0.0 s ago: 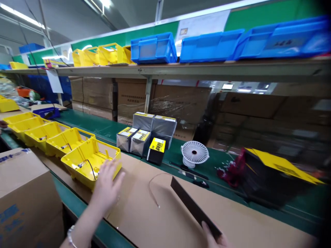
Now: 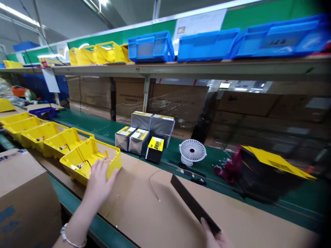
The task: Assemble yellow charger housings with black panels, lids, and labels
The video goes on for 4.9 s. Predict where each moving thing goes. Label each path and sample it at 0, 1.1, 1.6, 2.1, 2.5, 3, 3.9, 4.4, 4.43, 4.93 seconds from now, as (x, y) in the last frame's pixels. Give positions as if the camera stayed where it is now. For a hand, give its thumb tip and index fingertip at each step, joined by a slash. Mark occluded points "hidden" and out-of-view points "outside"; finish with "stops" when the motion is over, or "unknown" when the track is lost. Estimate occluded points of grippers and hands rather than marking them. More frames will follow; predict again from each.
yellow charger housing: (91, 162) (180, 224) (197, 236) (198, 236) (198, 236) (199, 235) (202, 237) (207, 238) (207, 239) (203, 239)
black and yellow QR panel with wire: hidden (204, 185) (192, 183) (192, 185) (192, 185) (190, 185) (181, 191) (182, 190) (182, 189) (188, 196)
left hand: (119, 172)/(114, 161) (164, 170)/(164, 166) (168, 174)/(171, 173) (167, 174)/(169, 174) (167, 175)/(170, 175) (168, 177)/(171, 175) (169, 176)/(168, 176) (177, 184)/(183, 185) (174, 179)/(178, 180) (172, 180)/(167, 180)

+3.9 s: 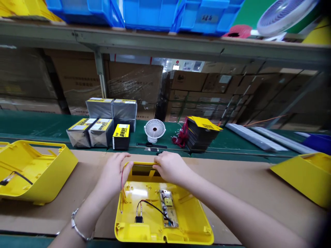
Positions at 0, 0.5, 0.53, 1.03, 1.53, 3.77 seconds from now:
yellow charger housing: (161, 207) (164, 207) (164, 208) (163, 206) (168, 192) (184, 168)
black and yellow QR panel with wire: (145, 171) (145, 170) (145, 170) (151, 172) (161, 162) (180, 164)
left hand: (132, 162)/(131, 161) (139, 168)/(144, 166) (136, 163)/(140, 162) (137, 163)/(133, 164) (129, 166)/(138, 167) unknown
right hand: (154, 164)/(157, 165) (143, 182)/(134, 184) (143, 182)/(133, 184) (166, 182)/(162, 186) (190, 166)/(183, 166) (169, 187)/(159, 171)

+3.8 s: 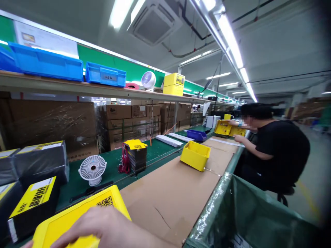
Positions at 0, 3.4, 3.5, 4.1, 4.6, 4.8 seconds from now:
yellow charger housing: (83, 222) outside stops
black and yellow QR panel with wire: (83, 217) (103, 206) stops
yellow and black adhesive label: (34, 196) outside outside (99, 212) (93, 218) (95, 220)
right hand: outside outside outside (111, 195)/(123, 174) (114, 217)/(113, 198) (115, 219)/(114, 198)

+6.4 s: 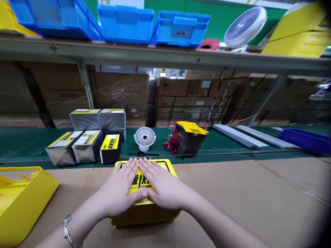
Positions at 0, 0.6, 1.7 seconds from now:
left hand: (145, 192)/(141, 164) (155, 193)/(149, 164) (109, 195)/(110, 177)
right hand: (141, 191)/(138, 165) (147, 189)/(145, 164) (172, 213)/(166, 186)

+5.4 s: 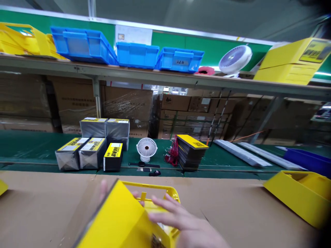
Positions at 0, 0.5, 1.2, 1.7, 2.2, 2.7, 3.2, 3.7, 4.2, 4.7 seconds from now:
yellow charger housing: (158, 207) (158, 207) (158, 207) (158, 207) (158, 207) (158, 207) (154, 237) (155, 240) (157, 241) (142, 208)
black and yellow QR panel with wire: (124, 222) (134, 211) (145, 199) (141, 178) (146, 180) (144, 189) (140, 194) (155, 194) (148, 195) (145, 198)

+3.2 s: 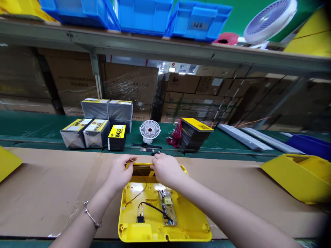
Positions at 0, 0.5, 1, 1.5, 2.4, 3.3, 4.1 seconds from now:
yellow charger housing: (162, 205) (161, 207) (163, 207) (150, 181) (152, 179) (151, 185) (146, 186)
black and yellow QR panel with wire: (145, 170) (160, 171) (153, 171) (151, 173) stops
yellow and black adhesive label: (117, 131) (117, 131) (117, 131) (117, 131) (119, 130) (135, 134) (172, 224)
left hand: (133, 163)/(137, 158) (135, 165)/(131, 166) (137, 164)/(134, 165) (116, 194)/(134, 179) (128, 138)/(124, 135) (109, 132)/(106, 126) (160, 203)/(194, 216)
right hand: (152, 165)/(154, 166) (137, 177)/(134, 178) (171, 167)/(166, 163) (179, 193)/(177, 190) (164, 155)/(162, 157) (165, 155)/(162, 157) (176, 179)/(174, 178)

